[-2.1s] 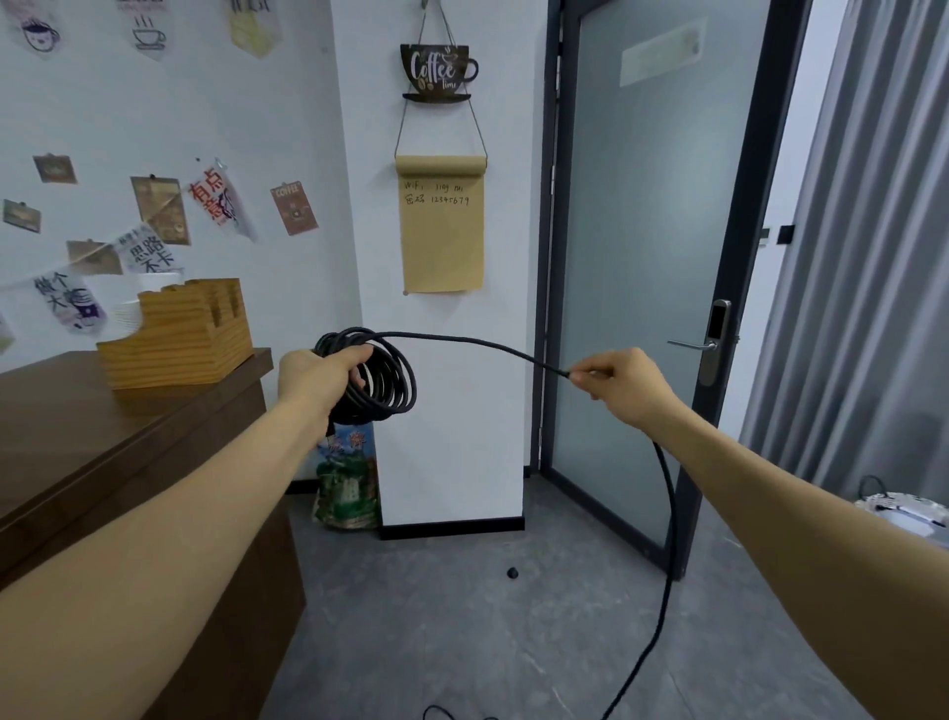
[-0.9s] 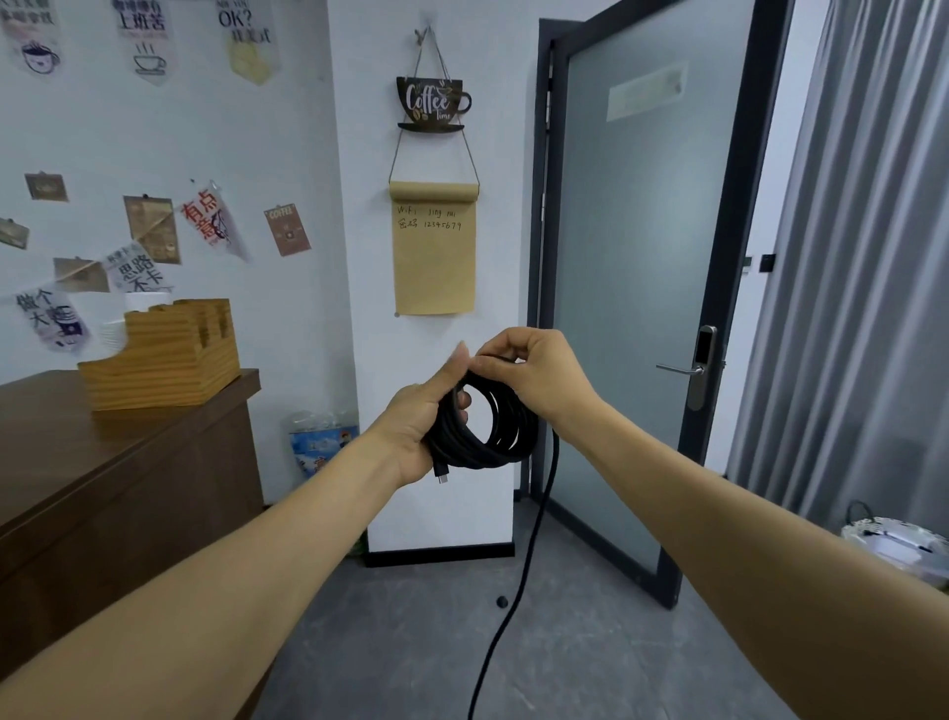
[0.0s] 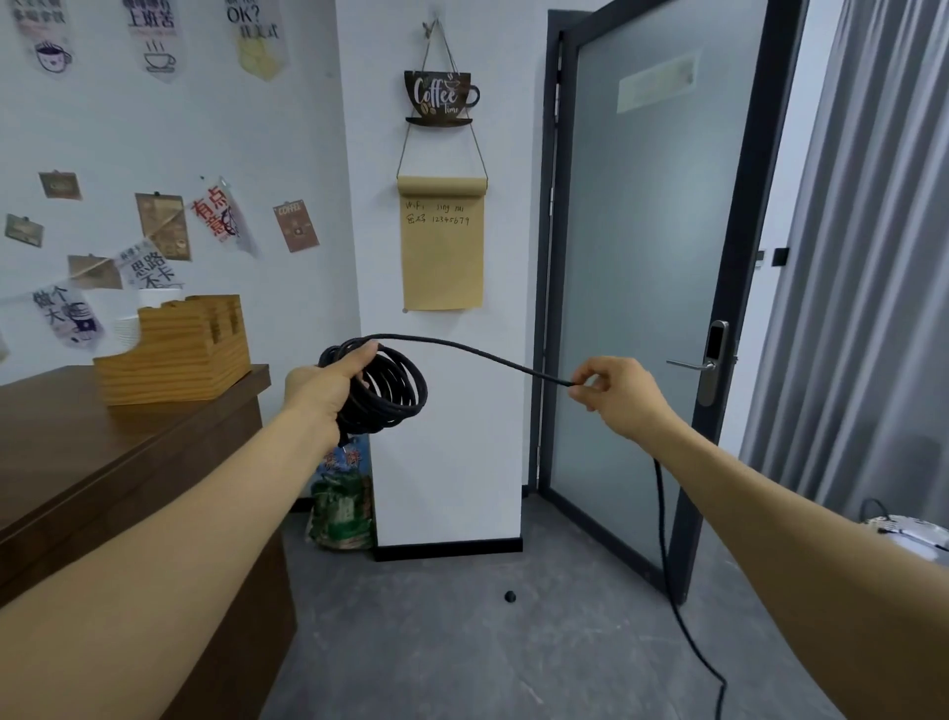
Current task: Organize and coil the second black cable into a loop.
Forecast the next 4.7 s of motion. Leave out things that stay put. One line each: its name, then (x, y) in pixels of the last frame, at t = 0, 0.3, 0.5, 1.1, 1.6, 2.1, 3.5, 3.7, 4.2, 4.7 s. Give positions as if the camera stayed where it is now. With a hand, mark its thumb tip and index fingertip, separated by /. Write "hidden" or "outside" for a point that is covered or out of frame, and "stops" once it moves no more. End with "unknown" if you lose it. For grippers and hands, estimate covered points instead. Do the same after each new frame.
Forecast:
black cable coil: (380, 386) (388, 368) (401, 374) (485, 418) (477, 444) (384, 407) (482, 412) (484, 426) (443, 414) (393, 383)
left hand: (377, 339)/(362, 367) (399, 330)/(365, 355) (418, 336)/(379, 357) (475, 336)/(476, 393) (494, 429)/(471, 420) (384, 380)/(368, 390) (473, 342)/(478, 382) (512, 402)/(488, 402) (442, 396)/(433, 395) (395, 362)/(377, 364)
right hand: (573, 386)/(572, 389) (507, 397)/(504, 408) (465, 409)/(466, 412) (459, 386)/(488, 382) (471, 398)/(510, 407) (577, 382)/(573, 386) (465, 378)/(482, 374) (472, 383)/(487, 384) (534, 389)/(543, 398) (558, 391)/(555, 398)

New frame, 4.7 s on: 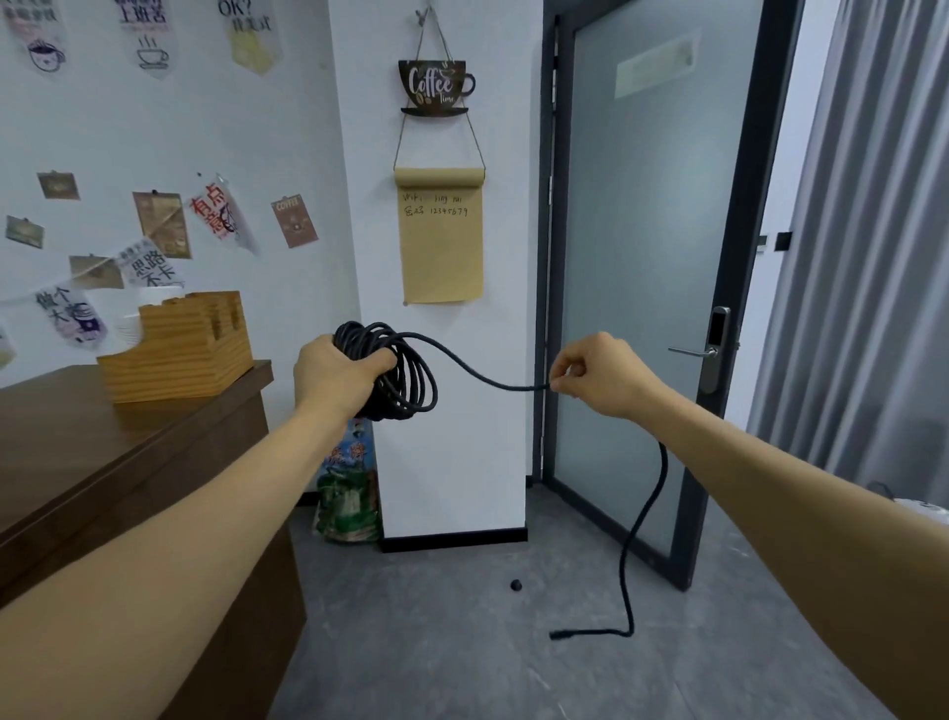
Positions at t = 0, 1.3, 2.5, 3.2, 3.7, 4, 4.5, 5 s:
black cable coil: (390, 373) (506, 417) (512, 407) (519, 415) (499, 417) (483, 421) (498, 410) (488, 416)
left hand: (392, 352)/(374, 355) (523, 401)/(509, 392) (526, 365)/(506, 391) (536, 349)/(526, 395) (501, 350)/(480, 395) (489, 354)/(467, 396) (501, 343)/(488, 389) (491, 360)/(474, 396)
right hand: (556, 378)/(552, 385) (484, 381)/(514, 372) (532, 391)/(527, 393) (538, 386)/(536, 384) (508, 385)/(512, 385) (548, 399)/(545, 401) (519, 363)/(509, 393) (502, 402)/(492, 395)

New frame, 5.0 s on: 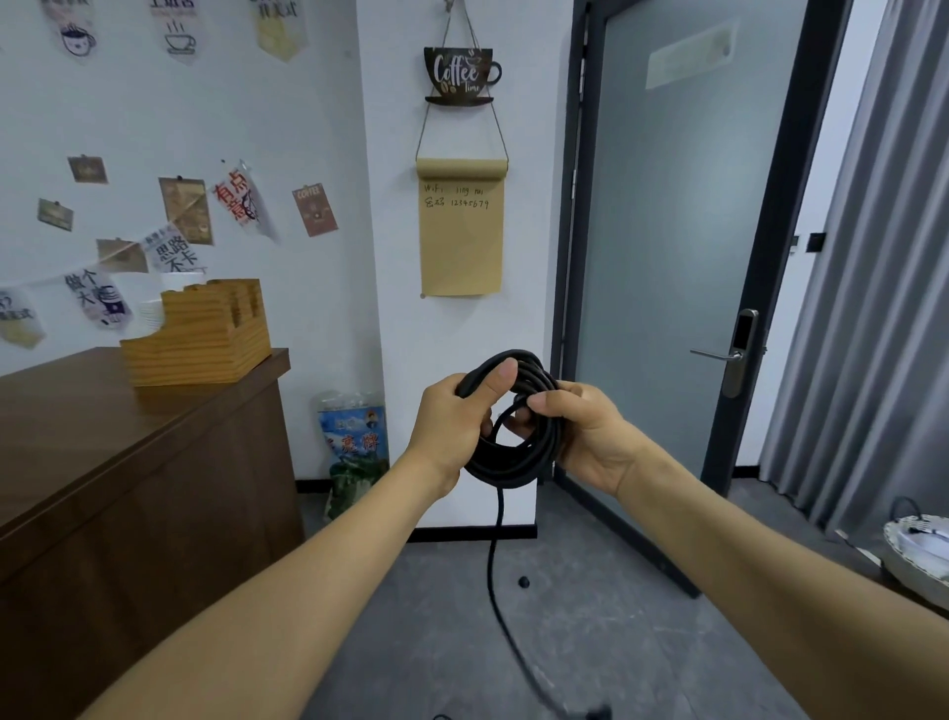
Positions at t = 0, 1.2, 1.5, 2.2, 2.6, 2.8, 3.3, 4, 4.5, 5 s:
black cable coil: (510, 420) (521, 415) (488, 389) (455, 355) (456, 361) (455, 365) (435, 363) (436, 363) (433, 362) (451, 362)
left hand: (516, 363)/(496, 399) (529, 357)/(494, 401) (486, 334)/(460, 380) (465, 316)/(440, 335) (463, 321)/(436, 341) (464, 326)/(431, 343) (443, 324)/(408, 343) (435, 321)/(405, 350) (428, 318)/(401, 344) (435, 316)/(432, 359)
right hand: (526, 407)/(515, 399) (528, 402)/(524, 390) (523, 379)/(526, 407) (484, 358)/(486, 365) (508, 362)/(502, 370) (518, 374)/(520, 394) (549, 369)/(540, 384) (555, 362)/(545, 348) (543, 367)/(530, 370) (597, 397)/(578, 391)

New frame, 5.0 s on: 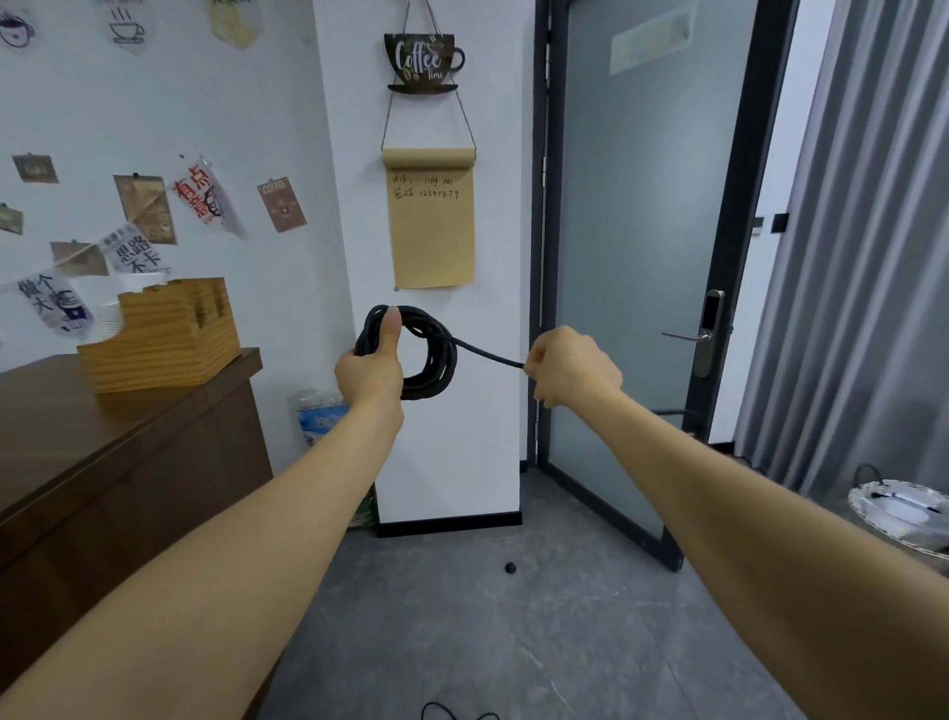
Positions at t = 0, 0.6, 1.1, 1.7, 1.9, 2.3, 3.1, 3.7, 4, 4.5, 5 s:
black cable coil: (411, 352) (454, 351) (462, 356) (495, 369) (499, 372) (490, 383) (461, 391) (421, 365) (427, 360) (446, 349) (458, 362)
left hand: (391, 306)/(392, 349) (418, 315)/(442, 357) (430, 320)/(454, 360) (493, 344)/(490, 372) (490, 356)/(479, 386) (477, 370)/(476, 380) (464, 364)/(450, 382) (419, 342)/(394, 352) (415, 335)/(403, 354) (431, 333)/(430, 354) (450, 351)/(441, 371)
right hand: (557, 380)/(539, 375) (503, 401)/(471, 369) (462, 354)/(466, 361) (503, 368)/(496, 370) (511, 378)/(509, 370) (506, 372)/(522, 380) (461, 365)/(479, 394) (500, 389)/(495, 389) (495, 400)/(500, 409) (501, 386)/(494, 398) (465, 363)/(476, 379)

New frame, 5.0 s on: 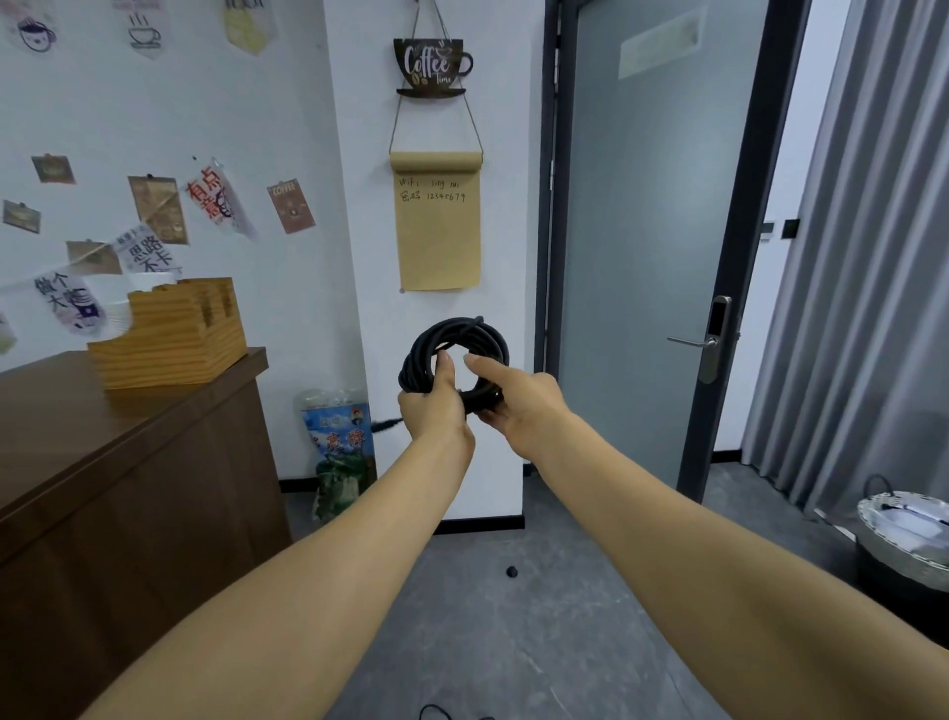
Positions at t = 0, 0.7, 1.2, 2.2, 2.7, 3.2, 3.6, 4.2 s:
black cable coil: (455, 365) (495, 367) (487, 372) (446, 398) (434, 408) (421, 422) (421, 456) (408, 475)
left hand: (447, 353)/(439, 374) (481, 351)/(474, 372) (489, 358)/(474, 364) (447, 360)/(452, 379) (429, 377)/(441, 388) (400, 392)/(403, 403) (403, 420)/(408, 438) (398, 480)/(397, 486)
right hand: (461, 366)/(473, 382) (493, 380)/(494, 376) (507, 353)/(539, 348) (437, 389)/(455, 416) (436, 404)/(429, 417) (456, 395)/(480, 403) (451, 443)/(443, 452) (436, 457)/(427, 467)

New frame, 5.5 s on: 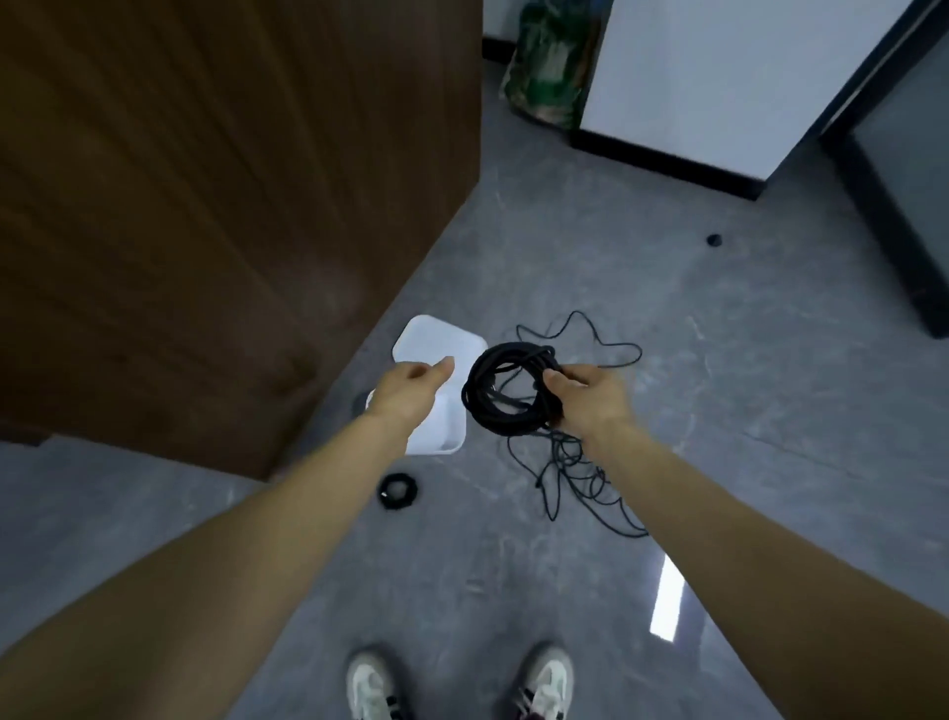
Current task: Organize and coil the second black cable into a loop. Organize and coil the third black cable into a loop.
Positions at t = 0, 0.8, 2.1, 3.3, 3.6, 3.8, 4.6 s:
black cable coil: (510, 389) (439, 492) (443, 479) hidden hidden hidden hidden
left hand: (452, 358)/(443, 380) (410, 478)/(402, 473) (517, 451)/(509, 442) (553, 477)/(561, 470) (570, 472)/(577, 460) (570, 447)/(557, 440) (586, 410)/(579, 430)
right hand: (542, 371)/(538, 378) (451, 480)/(450, 486) (572, 451)/(574, 447) (581, 495)/(576, 489) (582, 484)/(580, 475) (597, 475)/(601, 474) (645, 466)/(644, 484)

